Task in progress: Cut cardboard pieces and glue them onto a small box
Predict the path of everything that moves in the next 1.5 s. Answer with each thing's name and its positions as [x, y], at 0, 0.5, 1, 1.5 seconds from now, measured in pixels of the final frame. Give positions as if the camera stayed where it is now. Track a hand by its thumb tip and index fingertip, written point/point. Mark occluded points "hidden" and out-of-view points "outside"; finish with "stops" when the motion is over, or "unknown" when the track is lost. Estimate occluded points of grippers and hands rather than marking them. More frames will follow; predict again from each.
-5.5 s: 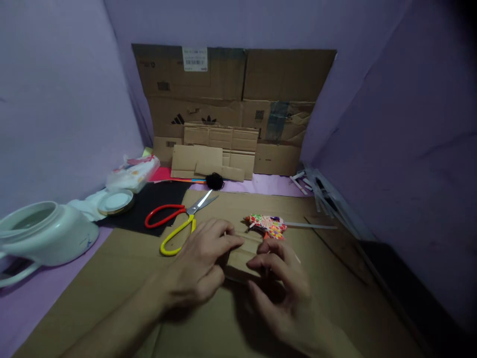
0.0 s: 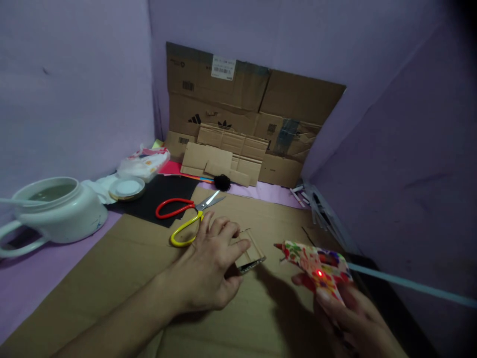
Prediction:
small cardboard box: [246, 252] [245, 250] [244, 251] [263, 247]
colorful patterned glue gun: [319, 266] [265, 211] [273, 215] [273, 215]
left hand: [235, 273]/[252, 250] [229, 269]/[252, 249] [229, 265]/[253, 239] [254, 278]/[239, 216]
right hand: [313, 281]/[312, 297] [266, 220]/[270, 226] [243, 275]/[253, 223] [270, 275]/[268, 228]

